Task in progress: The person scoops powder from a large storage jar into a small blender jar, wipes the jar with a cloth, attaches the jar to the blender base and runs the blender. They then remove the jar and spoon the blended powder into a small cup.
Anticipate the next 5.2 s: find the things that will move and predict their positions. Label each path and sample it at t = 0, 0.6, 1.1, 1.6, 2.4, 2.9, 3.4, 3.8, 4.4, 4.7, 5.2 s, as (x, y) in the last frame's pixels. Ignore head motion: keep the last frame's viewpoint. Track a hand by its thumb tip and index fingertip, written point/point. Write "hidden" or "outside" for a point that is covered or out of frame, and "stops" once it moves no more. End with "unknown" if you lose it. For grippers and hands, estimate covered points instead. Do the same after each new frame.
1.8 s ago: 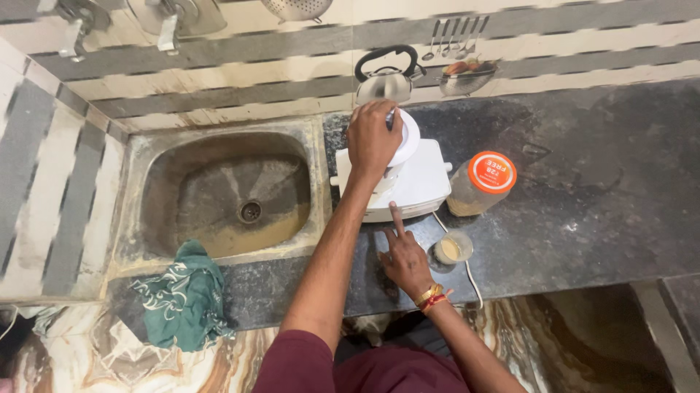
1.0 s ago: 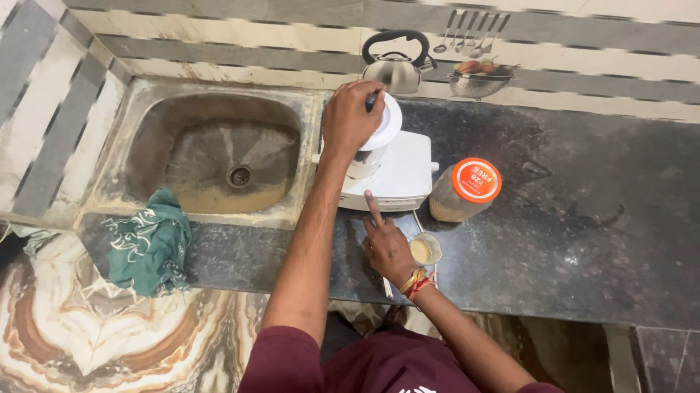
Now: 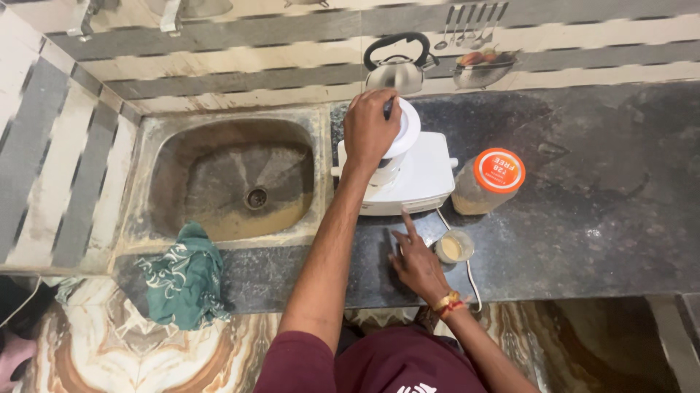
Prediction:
right hand: (393, 257)/(394, 231) (398, 256)/(402, 227) (390, 248)/(393, 229) (388, 258)/(390, 225) (387, 259)/(391, 225) (386, 260)/(390, 225) (402, 248)/(415, 219) (403, 245)/(419, 220) (385, 251)/(390, 221) (393, 256)/(393, 228) (392, 257)/(392, 226)

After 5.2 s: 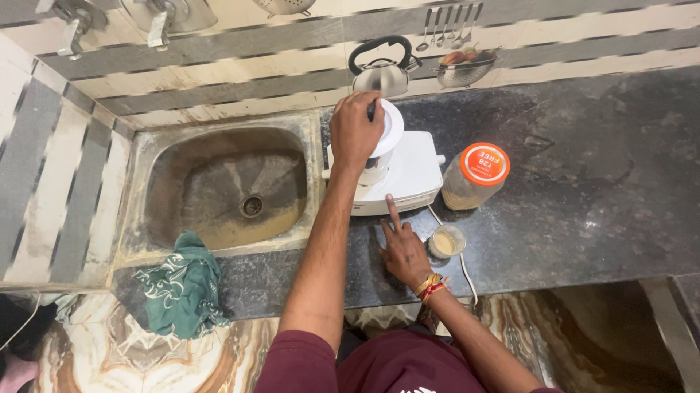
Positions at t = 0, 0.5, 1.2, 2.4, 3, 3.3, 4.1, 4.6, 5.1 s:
right hand: (386, 253)/(384, 222) (385, 257)/(387, 227) (394, 248)/(400, 221) (386, 253)/(379, 220) (382, 255)/(380, 220) (382, 255)/(379, 220) (398, 249)/(404, 221) (395, 254)/(398, 222) (383, 247)/(387, 226)

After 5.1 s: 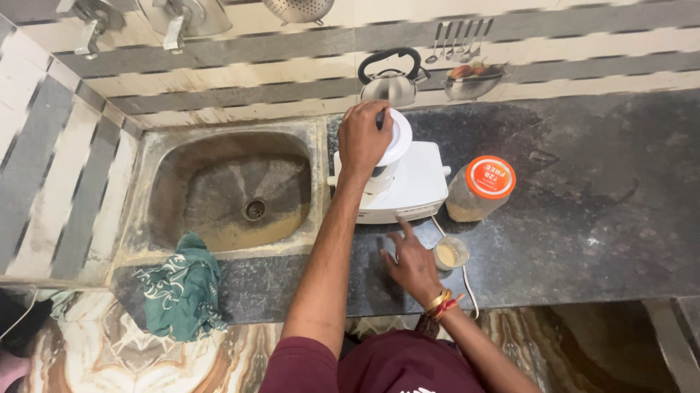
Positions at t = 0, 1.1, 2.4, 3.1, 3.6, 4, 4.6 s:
right hand: (386, 254)/(390, 234) (384, 262)/(380, 233) (394, 264)/(394, 232) (386, 256)/(389, 227) (392, 262)/(391, 229) (393, 266)/(391, 228) (399, 250)/(413, 221)

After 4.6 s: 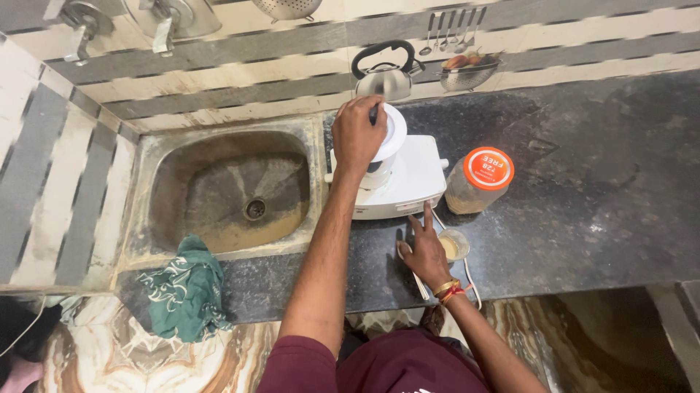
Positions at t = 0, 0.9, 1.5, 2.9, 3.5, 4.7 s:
right hand: (399, 245)/(412, 216) (388, 253)/(392, 232) (388, 256)/(383, 227) (400, 249)/(407, 221) (396, 251)/(403, 227) (381, 262)/(380, 228)

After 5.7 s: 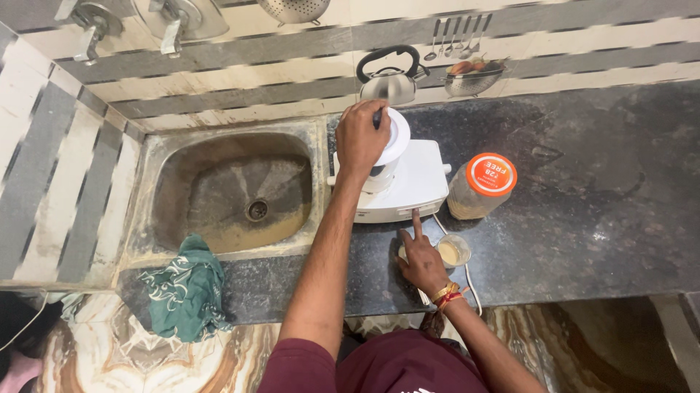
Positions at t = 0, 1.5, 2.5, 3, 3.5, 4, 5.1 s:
small steel blender jar: (376, 175) (376, 175) (376, 175) (376, 175) (376, 175) (374, 174) (369, 257)
white blender jar lid: (380, 136) (382, 136) (382, 137) (382, 137) (382, 137) (378, 134) (371, 249)
left hand: (384, 111)/(384, 103) (386, 111)/(386, 105) (386, 112)/(387, 105) (386, 111)/(386, 104) (407, 134)/(390, 105) (399, 173)/(395, 107) (397, 280)/(377, 222)
right hand: (403, 263)/(403, 230) (393, 262)/(391, 226) (400, 259)/(402, 228) (403, 267)/(403, 232) (390, 279)/(393, 250) (405, 297)/(406, 273) (417, 286)/(417, 266)

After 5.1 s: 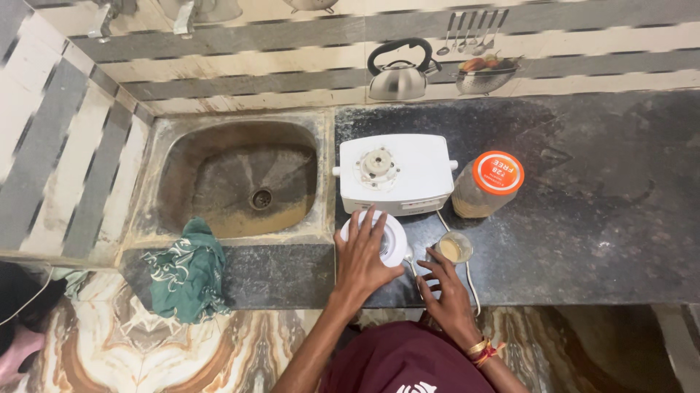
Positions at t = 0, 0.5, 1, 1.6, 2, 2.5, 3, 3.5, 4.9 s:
small steel blender jar: (372, 247) (379, 243) (378, 240) (378, 238) (380, 238) (380, 239) (380, 239) (386, 230) (391, 237)
white blender jar lid: (374, 239) (380, 236) (385, 232) (385, 232) (387, 232) (388, 233) (387, 232) (432, 225) (495, 257)
left hand: (399, 272)/(382, 212) (401, 272)/(358, 207) (400, 260)/(367, 217) (400, 259)/(371, 221) (400, 260)/(370, 220) (402, 259)/(373, 217) (402, 258)/(374, 221) (402, 260)/(371, 216) (374, 271)/(370, 207)
right hand: (419, 278)/(419, 258) (407, 229)/(409, 214) (355, 215)/(386, 202) (359, 213)/(388, 201) (361, 212)/(388, 202) (380, 195)/(389, 200) (381, 187)/(387, 199) (435, 215)/(447, 216) (411, 225)/(415, 228)

